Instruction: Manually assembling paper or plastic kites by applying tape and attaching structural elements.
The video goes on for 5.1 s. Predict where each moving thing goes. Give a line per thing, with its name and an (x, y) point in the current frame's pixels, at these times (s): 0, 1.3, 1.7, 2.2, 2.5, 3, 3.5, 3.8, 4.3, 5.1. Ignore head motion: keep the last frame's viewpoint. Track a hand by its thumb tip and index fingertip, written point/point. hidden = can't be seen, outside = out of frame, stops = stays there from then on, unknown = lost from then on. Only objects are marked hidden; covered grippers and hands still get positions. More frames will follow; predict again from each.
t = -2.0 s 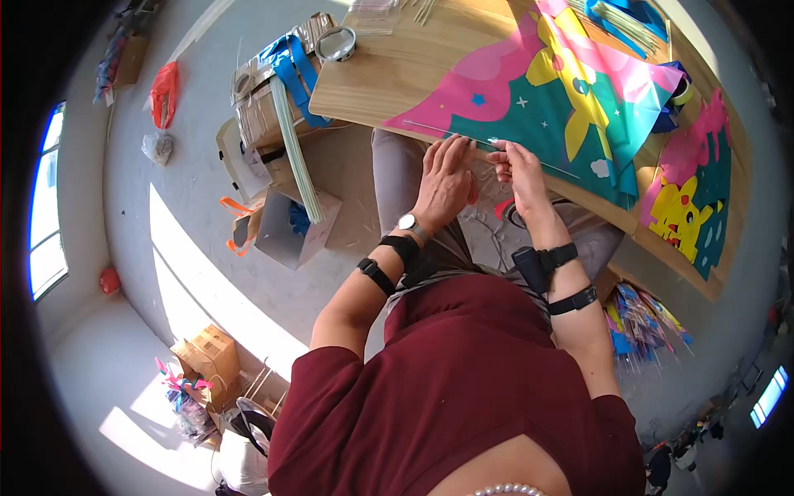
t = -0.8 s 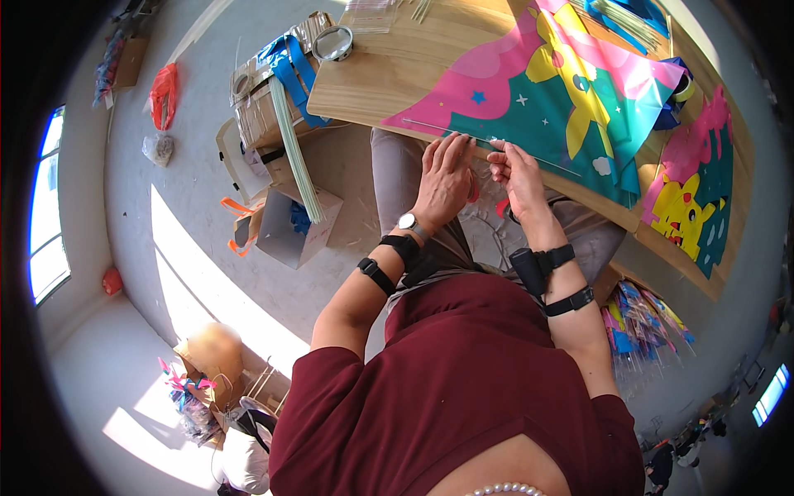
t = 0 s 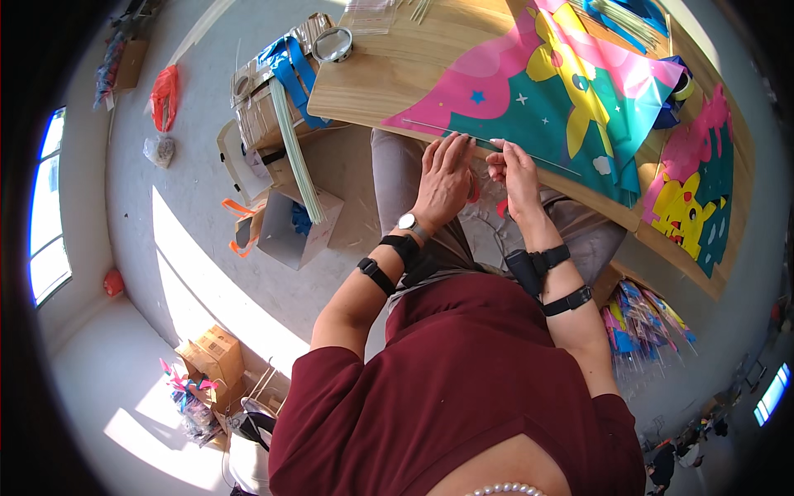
teal and pink Pikachu kite sheet: (558, 105) (558, 105) (558, 101) (559, 103) (561, 102) (545, 118) (515, 105) (523, 38) (552, 79) (544, 81)
left hand: (466, 175)/(472, 141) (468, 177)/(487, 150) (471, 177)/(488, 149) (478, 179)/(492, 150) (474, 175)/(481, 145) (476, 158)/(477, 160) (423, 87)/(422, 84) outside (553, 77)/(565, 62) (425, 66)/(427, 56)

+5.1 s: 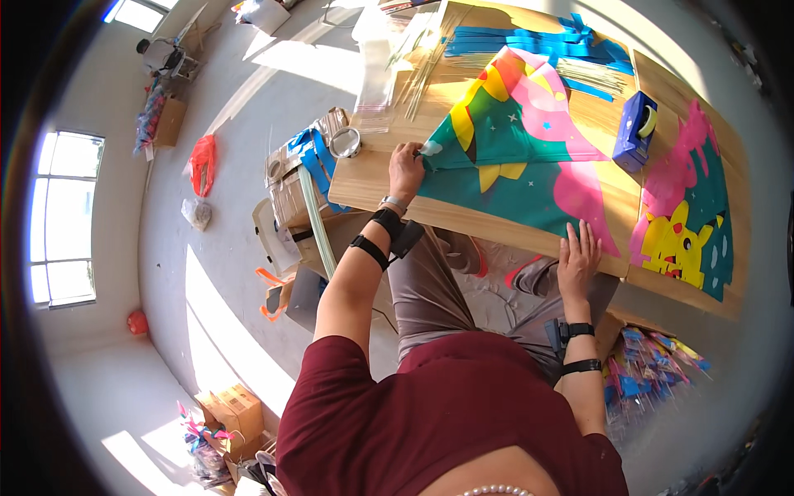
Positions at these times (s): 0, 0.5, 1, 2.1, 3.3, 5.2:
thin kite rod with white connector: hidden hidden hidden (411, 86) (562, 248) (580, 230)
left hand: (421, 157)/(421, 148) (353, 163)/(344, 149) (374, 138)/(367, 137) (411, 108)/(405, 111) (522, 260)/(523, 244) (544, 226)/(545, 222)

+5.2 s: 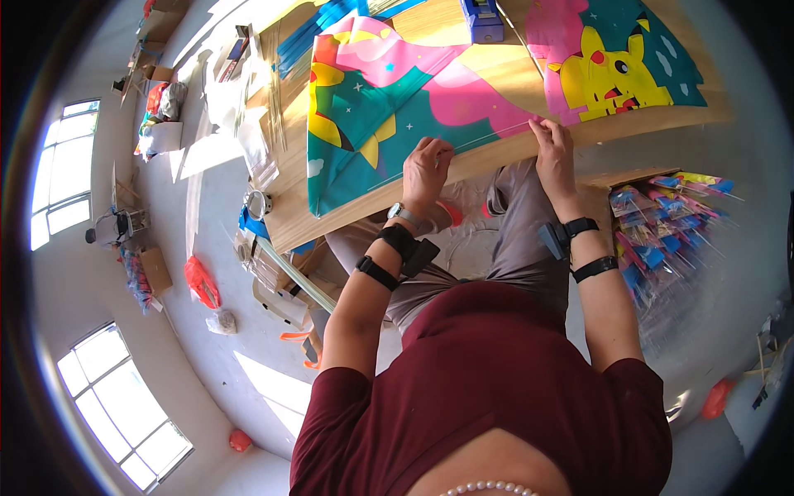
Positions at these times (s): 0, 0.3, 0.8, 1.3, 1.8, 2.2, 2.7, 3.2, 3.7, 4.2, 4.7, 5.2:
thin kite rod with white connector: (489, 133) (490, 136) (492, 133) (493, 134) (471, 143) (443, 149) (437, 152) (437, 152) (436, 153) (482, 129) stops
left hand: (450, 154)/(448, 150) (447, 154)/(437, 143) (440, 150)/(430, 141) (439, 150)/(435, 143) (439, 154)/(435, 148) (365, 186)/(360, 175) (381, 200)/(375, 181) (383, 200)/(376, 180) (382, 203)/(371, 183) (391, 187)/(381, 167) (485, 54)/(488, 51) (469, 20)/(491, 26)
right hand: (542, 139)/(534, 120) (542, 142)/(532, 121) (540, 141)/(532, 122) (540, 141)/(531, 122) (541, 141)/(531, 122) (545, 141)/(533, 119) (547, 141)/(535, 119) (548, 137)/(536, 117) (548, 137)/(539, 116) (536, 98)/(538, 80) (494, 14)/(499, 19) (490, 5)/(501, 14)

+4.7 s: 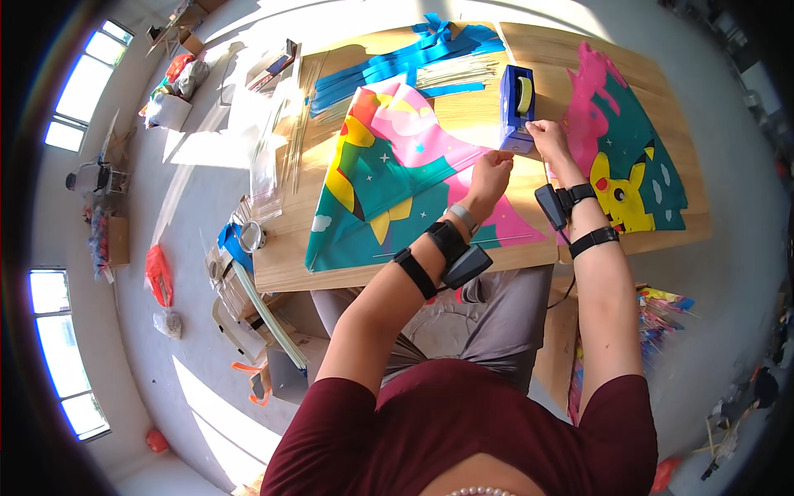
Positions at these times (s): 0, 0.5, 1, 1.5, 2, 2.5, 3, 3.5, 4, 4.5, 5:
strip of clear tape: (521, 139) (528, 131) (523, 226) (518, 228) (515, 230) (504, 231) (461, 240) (438, 263) (442, 261) (441, 264) (441, 287)
left hand: (511, 163)/(513, 160) (506, 122)/(522, 134) (500, 123)/(517, 134) (511, 125)/(512, 134) (522, 134)/(517, 139) (500, 141)/(495, 141) (363, 188)/(361, 186) (343, 265)/(344, 260) (350, 269)/(349, 261) (350, 266)/(349, 262) (384, 289)/(382, 287)
right hand: (527, 122)/(529, 126) (530, 116)/(536, 128) (520, 321)/(520, 319) (511, 318)/(510, 318) (510, 321)/(510, 322) (504, 321)/(505, 321) (547, 282)/(548, 277) (532, 258)/(533, 257) (538, 257)/(538, 254) (540, 258)/(541, 257) (515, 286)/(517, 282)

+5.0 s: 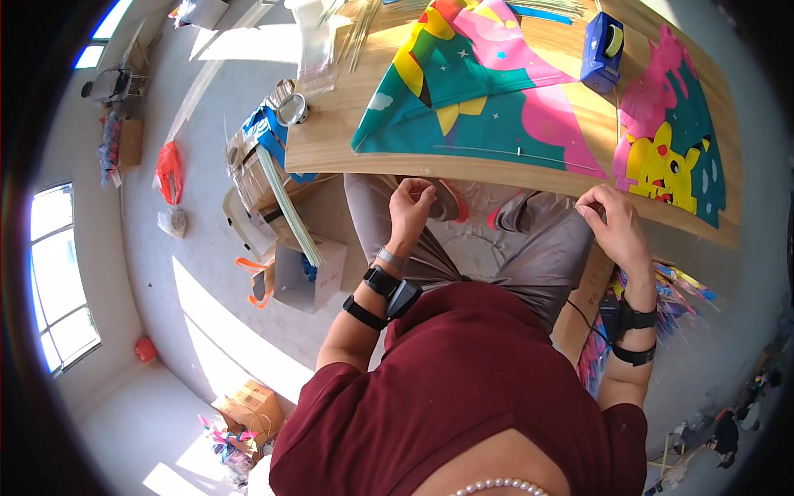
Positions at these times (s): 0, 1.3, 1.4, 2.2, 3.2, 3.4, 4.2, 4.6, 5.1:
strip of clear tape: (502, 193) (515, 237) (516, 237) (526, 243) (517, 204) (508, 190) (510, 185) (509, 178) (509, 168)
left hand: (432, 188)/(429, 186) (443, 185)/(447, 176) (444, 188)/(448, 176) (442, 230)/(430, 223) (411, 187)/(420, 182) (405, 175)/(408, 170) (404, 157)/(402, 153) (409, 156)/(409, 151) (405, 151)/(403, 144)
right hand: (584, 209)/(587, 205) (594, 305)/(602, 300) (597, 301)/(606, 295) (638, 279)/(644, 277) (619, 227)/(622, 226) (607, 220)/(609, 219) (598, 203)/(601, 197) (593, 199)/(594, 196) (597, 191)/(597, 189)

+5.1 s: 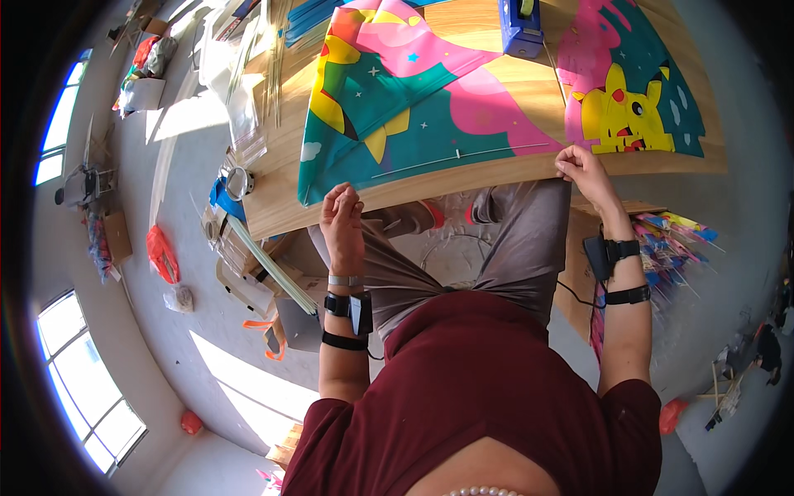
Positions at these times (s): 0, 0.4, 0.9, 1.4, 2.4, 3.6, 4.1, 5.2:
strip of clear tape: (455, 174) (457, 168) (457, 159) (454, 156) (459, 159) (457, 160) (458, 161) (454, 154)
left hand: (348, 192)/(345, 185) (353, 189)/(350, 187) (353, 183)/(350, 182) (354, 180)/(345, 179) (363, 180)/(350, 182) (363, 180)/(350, 181) (365, 179)/(351, 179) (367, 179)/(356, 163)
right hand: (559, 164)/(558, 162) (559, 155)/(561, 153) (557, 148)/(559, 148) (551, 144)/(562, 134) (557, 142)/(567, 139) (555, 142)/(565, 140) (555, 141)/(564, 140) (554, 136)/(562, 134)

